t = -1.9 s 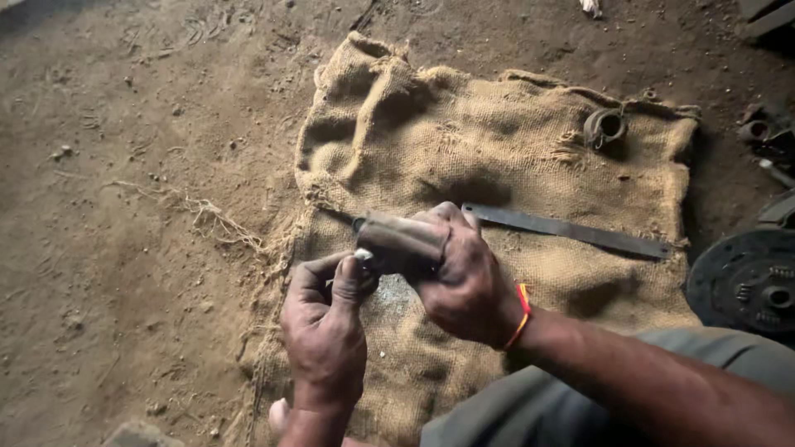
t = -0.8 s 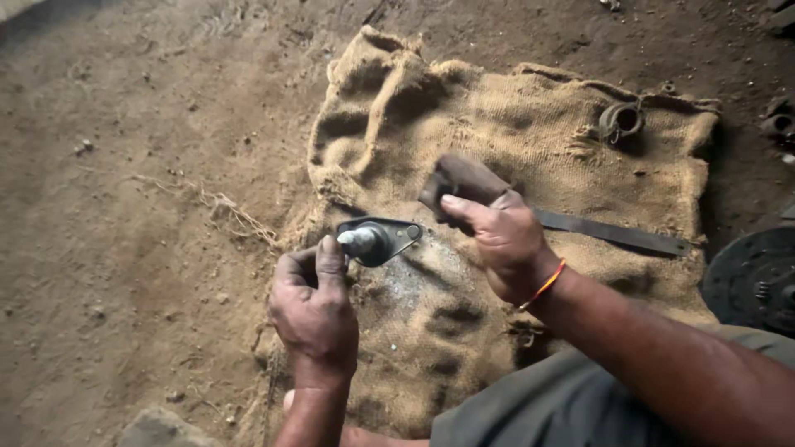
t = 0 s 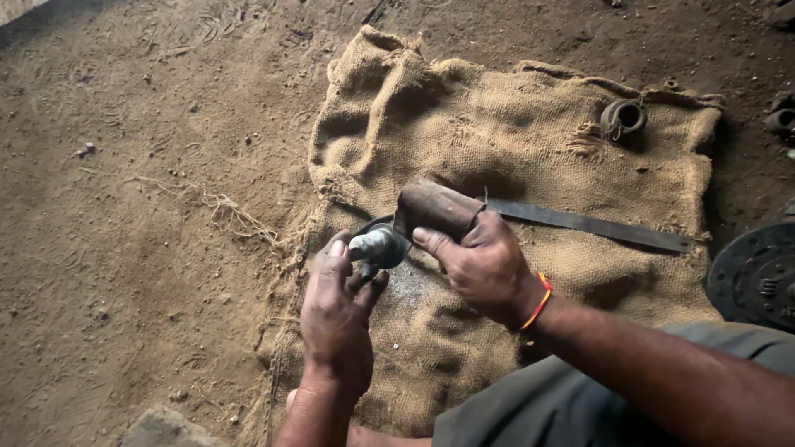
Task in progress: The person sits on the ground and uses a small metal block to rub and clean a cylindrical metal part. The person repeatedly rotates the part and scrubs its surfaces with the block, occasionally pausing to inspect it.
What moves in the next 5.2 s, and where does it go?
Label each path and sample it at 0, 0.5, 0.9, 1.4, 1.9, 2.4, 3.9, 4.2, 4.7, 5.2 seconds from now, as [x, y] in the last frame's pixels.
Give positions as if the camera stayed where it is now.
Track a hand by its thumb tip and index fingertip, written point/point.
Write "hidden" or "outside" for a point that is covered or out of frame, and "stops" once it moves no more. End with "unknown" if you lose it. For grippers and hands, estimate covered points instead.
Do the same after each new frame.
metal clutch cylinder with flange and pushrod: [380, 246] [384, 252] [385, 262] [390, 257] [386, 257] [385, 257] [380, 269] stops
folded brown sandpaper block: [437, 211] [420, 229] [408, 241] [414, 231] [412, 234] [409, 238] [395, 243] [397, 247] [393, 252] [393, 257]
left hand: [340, 259]/[351, 237] [358, 249]/[386, 236] [343, 252]/[374, 237] [353, 258]/[380, 246] [353, 257]/[383, 249] [355, 255]/[382, 245] [353, 252]/[372, 235] [351, 251]/[371, 241] [345, 250]/[365, 245] [335, 251]/[361, 243]
right hand: [416, 236]/[404, 203] [407, 253]/[387, 220] [407, 256]/[385, 237] [434, 258]/[384, 224] [428, 255]/[380, 232] [435, 258]/[375, 234] [391, 264]/[361, 231] [399, 266]/[367, 240] [398, 271]/[364, 247] [398, 270]/[362, 245]

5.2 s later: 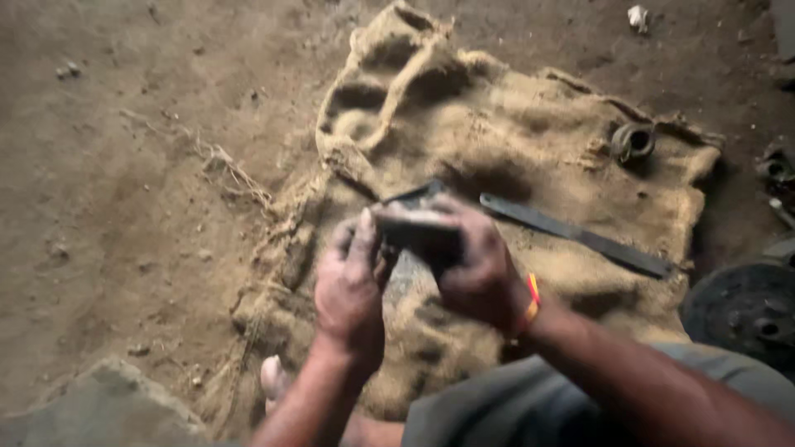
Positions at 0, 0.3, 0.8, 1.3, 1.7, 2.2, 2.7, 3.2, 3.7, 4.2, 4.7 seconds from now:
metal clutch cylinder with flange and pushrod: [393, 243] [395, 235] [399, 229] [405, 225] [413, 201] [412, 200] [413, 200] [417, 236] [409, 230] [398, 230] [363, 227]
folded brown sandpaper block: [419, 232] [421, 218] [456, 196] [444, 210] [427, 228] [429, 225] [429, 229] [454, 204] [464, 195] [463, 202] [435, 235]
left hand: [359, 218]/[381, 215] [367, 223]/[384, 219] [356, 225]/[370, 225] [375, 222]/[385, 221] [377, 218]/[398, 212] [378, 221]/[399, 211] [375, 222]/[395, 217] [380, 220]/[407, 219] [391, 234]/[366, 193] [398, 226]/[361, 185] [382, 219]/[365, 228]
right hand: [420, 246]/[389, 216] [429, 240]/[394, 201] [436, 222]/[423, 207] [444, 237]/[412, 186] [437, 250]/[401, 219] [446, 250]/[407, 208] [434, 242]/[398, 217] [444, 233]/[428, 215] [461, 215]/[437, 214] [451, 224]/[434, 200] [417, 303]/[404, 211]

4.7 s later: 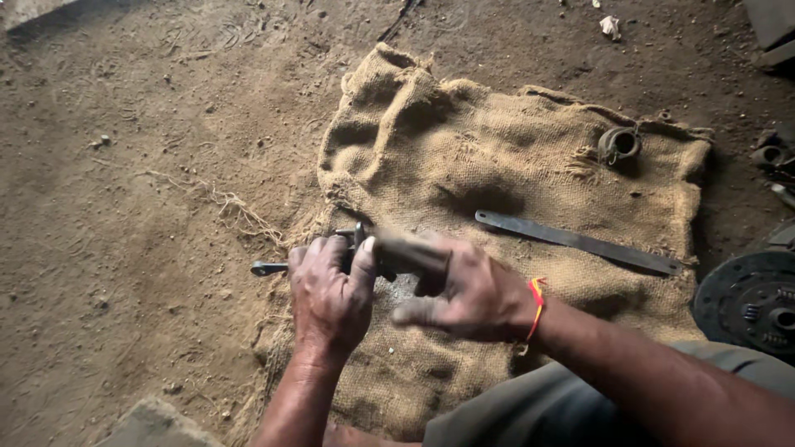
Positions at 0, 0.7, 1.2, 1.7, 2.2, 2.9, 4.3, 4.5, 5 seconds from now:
metal clutch cylinder with flange and pushrod: [353, 253] [362, 268] [373, 283] [361, 282] [353, 274] [364, 278] [387, 287] [383, 274] [375, 249]
folded brown sandpaper block: [410, 256] [410, 255] [413, 269] [411, 270] [400, 282] [407, 282] [414, 272] [418, 251] [437, 229]
left hand: [368, 244]/[357, 253] [373, 249]/[357, 271] [385, 258]/[370, 277] [378, 251]/[368, 274] [361, 244]/[361, 278] [378, 250]/[373, 266] [380, 259]/[378, 260] [377, 249]/[375, 241] [321, 232]/[309, 233]
right hand: [398, 321]/[379, 235] [391, 298]/[375, 238] [386, 305]/[367, 280] [390, 307]/[377, 254] [393, 314]/[386, 266] [397, 309]/[390, 263] [413, 323]/[380, 286] [408, 302]/[403, 270] [421, 258]/[403, 230]

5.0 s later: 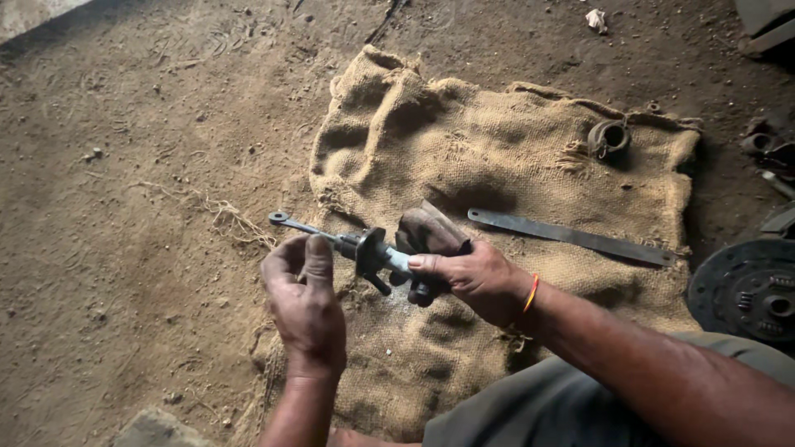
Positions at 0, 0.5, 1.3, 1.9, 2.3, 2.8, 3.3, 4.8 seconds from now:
metal clutch cylinder with flange and pushrod: [371, 252] [355, 268] [369, 269] [354, 276] [356, 279] [353, 277] [353, 275] [376, 265]
folded brown sandpaper block: [432, 231] [444, 215] [422, 233] [382, 284] [386, 277] [384, 270] [381, 268] [451, 192]
left hand: [317, 237]/[307, 239] [319, 246]/[337, 251] [339, 252]/[344, 251] [326, 253]/[338, 257] [330, 250]/[351, 256] [329, 251]/[349, 255] [328, 246]/[348, 255] [364, 281]/[323, 249]
right hand: [417, 260]/[399, 232] [439, 231]/[424, 203] [411, 252]/[390, 227] [382, 333]/[357, 272] [386, 346]/[365, 267] [380, 332]/[361, 259] [382, 332]/[354, 257] [449, 195]/[434, 185]

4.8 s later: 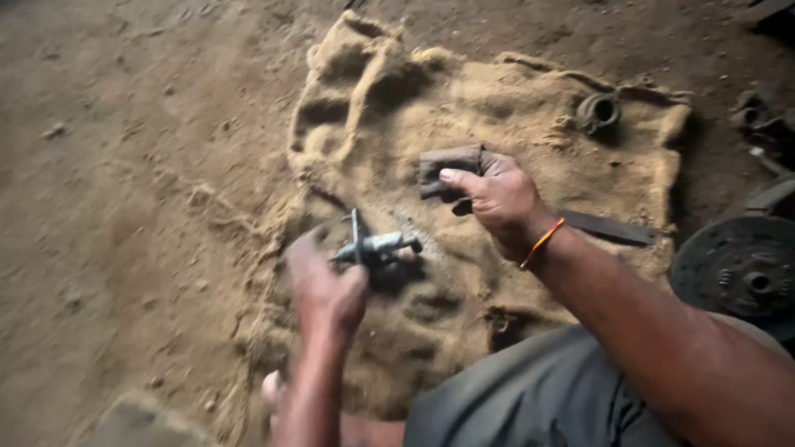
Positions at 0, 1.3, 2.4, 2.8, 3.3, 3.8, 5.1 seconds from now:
metal clutch cylinder with flange and pushrod: [368, 248] [399, 253] [398, 242] [400, 239] [375, 235] [372, 241] [382, 244]
folded brown sandpaper block: [447, 171] [452, 202] stops
flat steel hacksaw blade: [565, 219] [580, 201] [467, 252] [466, 252] [466, 235] [453, 224] [440, 220]
left hand: [355, 265]/[312, 232] [427, 276]/[344, 231] [407, 255]/[373, 236] [415, 259]/[373, 234] [395, 253]/[372, 242] [394, 256]/[367, 238] [403, 260]/[366, 240]
right hand: [445, 175]/[430, 164] [539, 184]/[540, 172] [422, 228]/[430, 227] [423, 232]/[424, 216] [437, 230]/[434, 209] [424, 224]/[416, 202] [420, 220]/[421, 210]

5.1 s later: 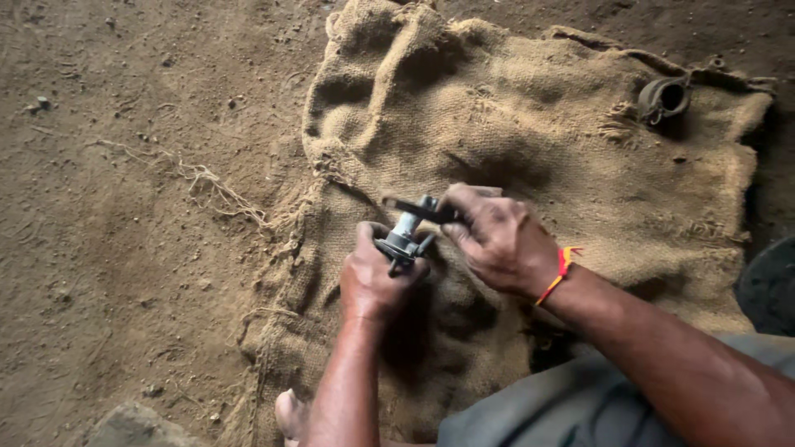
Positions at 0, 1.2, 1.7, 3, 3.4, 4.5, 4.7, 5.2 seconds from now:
metal clutch cylinder with flange and pushrod: [400, 243] [417, 234] [412, 234] [409, 231] [405, 231] [404, 241] [402, 234] [406, 229]
flat steel hacksaw blade: [478, 231] [476, 250] [466, 254] [443, 247] [440, 247] [441, 256] [439, 248] [438, 245]
left hand: [424, 263]/[381, 237] [439, 254]/[385, 230] [434, 257]/[385, 229] [433, 247]/[398, 234] [429, 250]/[391, 236] [425, 259]/[387, 230] [422, 257]/[383, 235] [429, 251]/[392, 234]
right hand: [450, 225]/[451, 213] [448, 229]/[453, 213] [448, 239]/[429, 205] [428, 223]/[416, 201] [422, 224]/[408, 199] [428, 242]/[412, 218] [420, 226]/[403, 203] [424, 222]/[408, 197]

